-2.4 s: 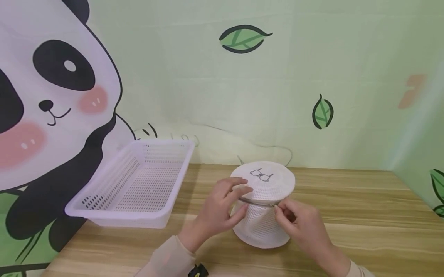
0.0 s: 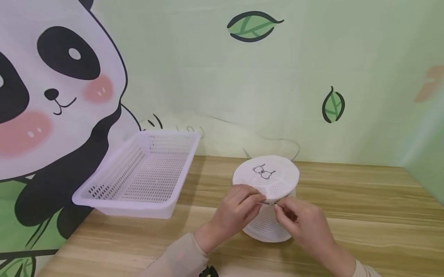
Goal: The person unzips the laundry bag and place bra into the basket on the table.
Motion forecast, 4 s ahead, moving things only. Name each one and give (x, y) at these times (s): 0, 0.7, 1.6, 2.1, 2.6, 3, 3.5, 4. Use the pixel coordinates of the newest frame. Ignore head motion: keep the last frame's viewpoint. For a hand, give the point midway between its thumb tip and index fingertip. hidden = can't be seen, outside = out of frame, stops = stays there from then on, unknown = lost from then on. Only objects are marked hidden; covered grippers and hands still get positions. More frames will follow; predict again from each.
left hand: (257, 194) (253, 192) (248, 190) (245, 189) (241, 186) (240, 185) (236, 182) (232, 179)
right hand: (271, 205) (272, 203) (274, 202) (276, 201) (280, 199) (282, 199) (285, 197) (288, 196)

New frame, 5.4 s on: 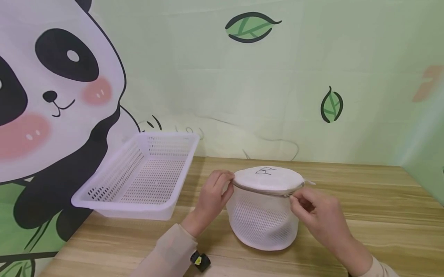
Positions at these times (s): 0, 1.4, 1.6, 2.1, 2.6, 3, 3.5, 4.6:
left hand: (229, 176) (246, 182) (252, 185) (268, 191) (271, 191) (267, 192) (264, 191) (262, 190)
right hand: (286, 197) (283, 198) (282, 198) (280, 199) (279, 200) (276, 203) (274, 205) (278, 202)

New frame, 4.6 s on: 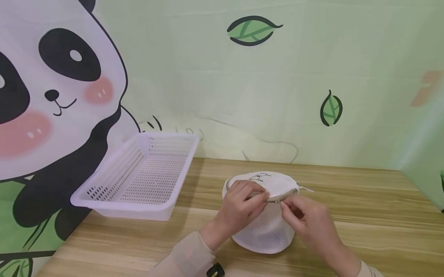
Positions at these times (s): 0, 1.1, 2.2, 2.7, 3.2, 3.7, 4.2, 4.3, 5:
left hand: (261, 192) (257, 190) (253, 186) (252, 185) (251, 186) (254, 195) (260, 201) (260, 200) (256, 189)
right hand: (277, 204) (281, 201) (284, 200) (285, 200) (288, 199) (289, 203) (293, 207) (292, 205) (296, 185)

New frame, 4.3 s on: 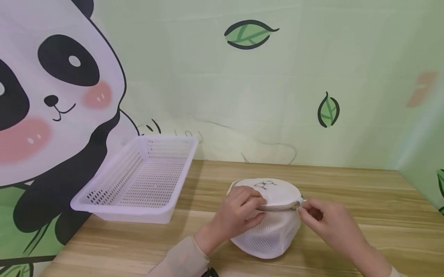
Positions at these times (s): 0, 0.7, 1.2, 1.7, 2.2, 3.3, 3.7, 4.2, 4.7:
left hand: (259, 202) (255, 190) (242, 182) (233, 182) (230, 182) (231, 183) (233, 182) (239, 187) (241, 191)
right hand: (291, 207) (294, 186) (292, 180) (283, 179) (278, 179) (274, 182) (272, 183) (270, 187) (267, 194)

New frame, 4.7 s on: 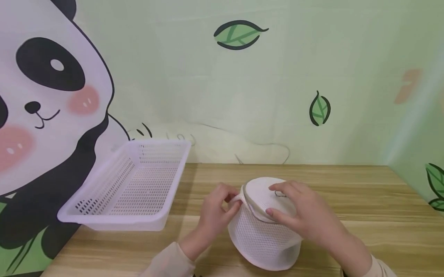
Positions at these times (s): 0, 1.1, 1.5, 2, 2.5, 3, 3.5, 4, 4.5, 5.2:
white mesh laundry bag: (267, 223) (278, 224) stops
left hand: (236, 194) (241, 203) (242, 204) (242, 205) stops
right hand: (262, 196) (262, 209) (262, 207) (266, 207) (273, 199) (282, 186) (296, 173) (316, 163) (333, 165) (346, 177)

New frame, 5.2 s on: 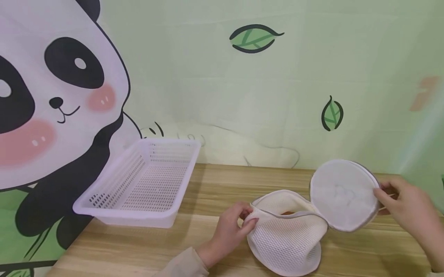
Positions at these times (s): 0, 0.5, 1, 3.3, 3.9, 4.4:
right hand: (359, 185) (368, 198) (369, 215) (356, 208) (335, 204) (321, 213)

